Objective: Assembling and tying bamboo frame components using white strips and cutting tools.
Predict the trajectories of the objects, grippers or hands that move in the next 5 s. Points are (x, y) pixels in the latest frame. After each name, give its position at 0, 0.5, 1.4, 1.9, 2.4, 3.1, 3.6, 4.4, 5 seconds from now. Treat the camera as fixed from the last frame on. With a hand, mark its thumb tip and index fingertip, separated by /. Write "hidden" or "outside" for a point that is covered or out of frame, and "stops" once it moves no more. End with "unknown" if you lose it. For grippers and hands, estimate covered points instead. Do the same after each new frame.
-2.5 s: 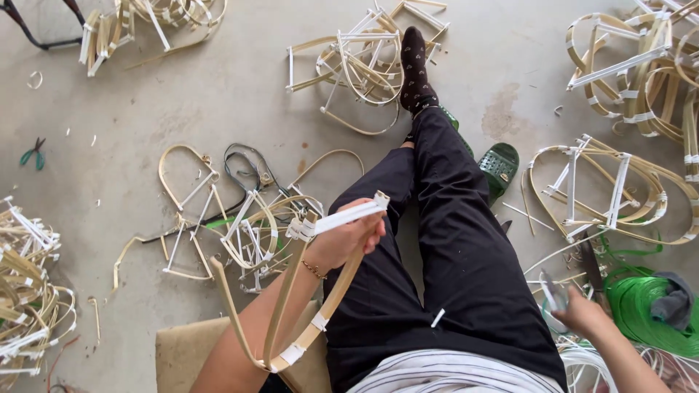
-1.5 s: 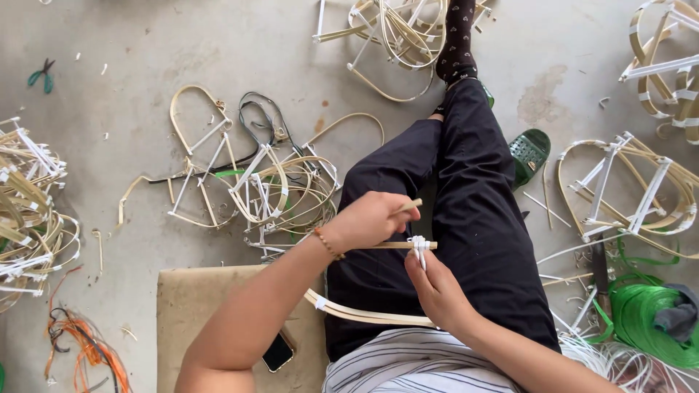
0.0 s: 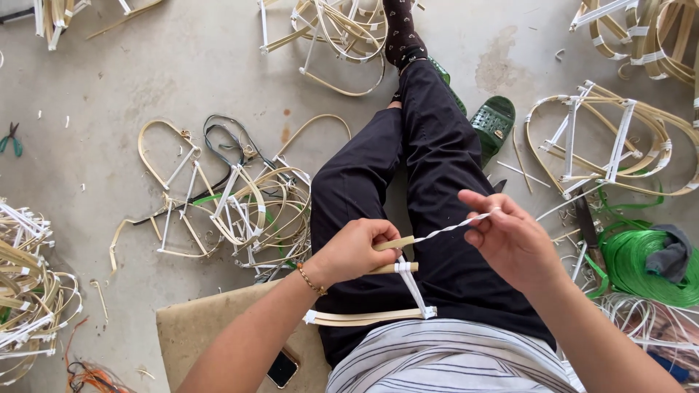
left hand: (400, 256)/(399, 250) (402, 255)/(398, 248) (407, 257)/(413, 245) (408, 263)/(413, 250) (409, 255)/(424, 243) (414, 268)/(421, 254) (412, 260)/(420, 251) (388, 243)/(391, 236) (391, 244)/(393, 240)
right hand: (490, 214)/(484, 215) (410, 255)/(407, 252) (413, 261)/(412, 263) (411, 264)/(413, 266) (432, 256)/(429, 258) (436, 237)/(424, 228) (441, 225)/(425, 209) (406, 251)/(403, 233) (395, 270)/(393, 262)

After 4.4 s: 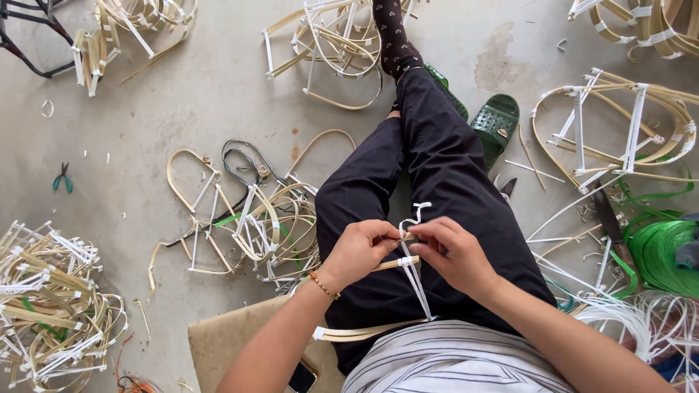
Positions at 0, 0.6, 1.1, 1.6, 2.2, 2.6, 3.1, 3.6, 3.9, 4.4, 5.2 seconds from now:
U-shaped bamboo frame with white ties: (366, 297) (367, 298) (368, 298) (368, 300) (370, 301) (370, 300) (373, 297) (372, 292) (335, 283) (324, 307) (330, 310)
left hand: (396, 243)/(398, 236) (398, 244)/(401, 240) (400, 251)/(401, 242) (405, 254)/(408, 245) (408, 257)/(413, 248) (411, 260)/(417, 251) (414, 246)/(420, 234) (411, 240)/(410, 231) (384, 234)/(376, 232) (379, 263)/(370, 259) (388, 270)/(384, 259)
right hand: (414, 251)/(410, 233) (405, 269)/(402, 261) (420, 230)/(412, 254) (403, 240)/(393, 250) (408, 239)/(403, 256) (408, 239)/(398, 247) (438, 239)/(432, 239) (423, 248)/(415, 241) (392, 244)/(388, 248) (410, 258)/(399, 253) (386, 250)/(390, 245)

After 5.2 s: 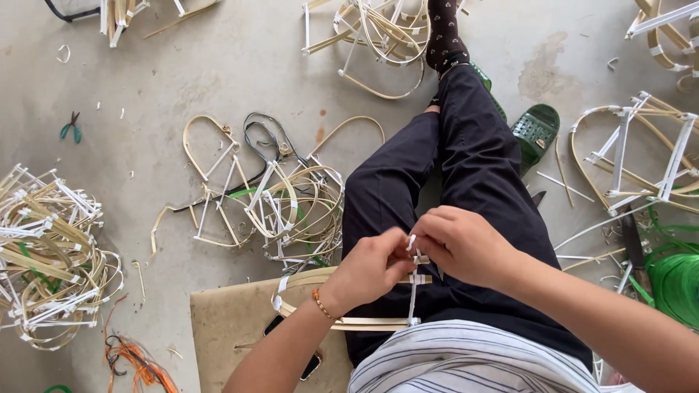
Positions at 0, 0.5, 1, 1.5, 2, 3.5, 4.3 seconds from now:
left hand: (412, 264)/(410, 253) (401, 246)/(408, 241) (398, 246)/(396, 242) (396, 280)/(393, 269) (399, 282)/(393, 271) (408, 270)/(398, 260) (390, 252)/(404, 242)
right hand: (415, 243)/(419, 239) (439, 259)/(425, 254) (423, 260)/(405, 249) (411, 250)/(396, 259) (405, 257)/(406, 265) (417, 260)/(407, 255) (419, 237)/(426, 229)

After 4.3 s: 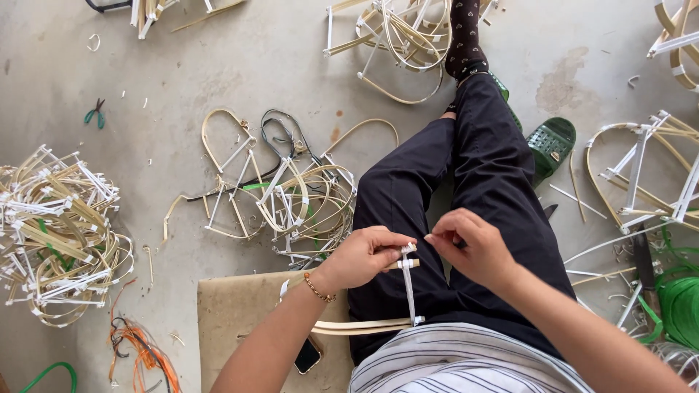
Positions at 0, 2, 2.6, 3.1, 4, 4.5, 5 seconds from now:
U-shaped bamboo frame with white ties: (355, 297) hidden (432, 300) (437, 299) (462, 303) (444, 273) (416, 256)
large teal-handled scissors: hidden hidden hidden hidden (627, 320) (627, 320) (610, 318)
left hand: (400, 254)/(414, 245) (446, 195)/(452, 198) (460, 232)/(476, 220) (466, 236)/(480, 227) (460, 229)/(474, 221) (435, 205)/(448, 182) (423, 177)/(427, 171)
right hand: (430, 241)/(438, 233) (456, 232)/(448, 219) (476, 241)/(477, 236) (485, 258)/(485, 251) (525, 265)/(525, 267) (575, 324)/(576, 324) (565, 332)/(567, 328)

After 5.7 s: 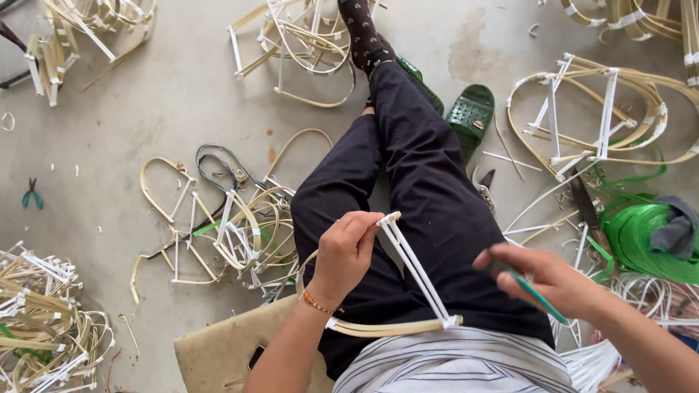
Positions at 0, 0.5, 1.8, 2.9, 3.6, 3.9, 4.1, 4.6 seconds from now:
U-shaped bamboo frame with white ties: (371, 286) (350, 325) (376, 290) (391, 258) (403, 270) (336, 287) (340, 278) (323, 259)
large teal-handled scissors: (524, 286) (443, 276) hidden (556, 266) stops
left hand: (377, 224)/(380, 217) (378, 232)/(388, 224) (394, 225)/(406, 216) (346, 233)/(334, 201) (351, 263)/(367, 229) (397, 227)/(405, 223) (388, 221)/(396, 228) (350, 218)/(359, 228)
right hand: (499, 270)/(488, 245) (456, 254)/(433, 274) (397, 223)/(387, 187) (450, 228)/(444, 204) (447, 238)/(436, 224) (382, 252)/(376, 254) (409, 256)/(399, 250) (506, 262)/(507, 260)

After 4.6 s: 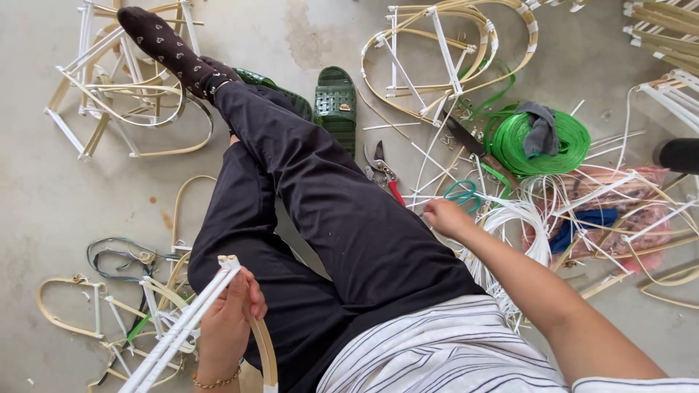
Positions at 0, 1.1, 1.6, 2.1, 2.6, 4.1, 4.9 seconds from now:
U-shaped bamboo frame with white ties: (224, 333) (273, 369) (307, 389) (260, 270) (285, 265) (280, 307) (285, 316)
red-handled pruning shears: (383, 174) (376, 244) (350, 216) (430, 150) hidden hidden hidden
left hand: (235, 274)/(252, 278) (279, 301)/(276, 265) (278, 308)/(287, 286) (187, 264)/(186, 253) (176, 253)/(177, 230) (230, 317)/(245, 299) (271, 341)/(271, 342)
right hand: (425, 213)/(427, 210) (419, 255)/(398, 243) (397, 227)/(338, 196) (437, 167)/(438, 139) (351, 202)/(338, 200) (313, 286)/(311, 279) (308, 309)/(313, 308)

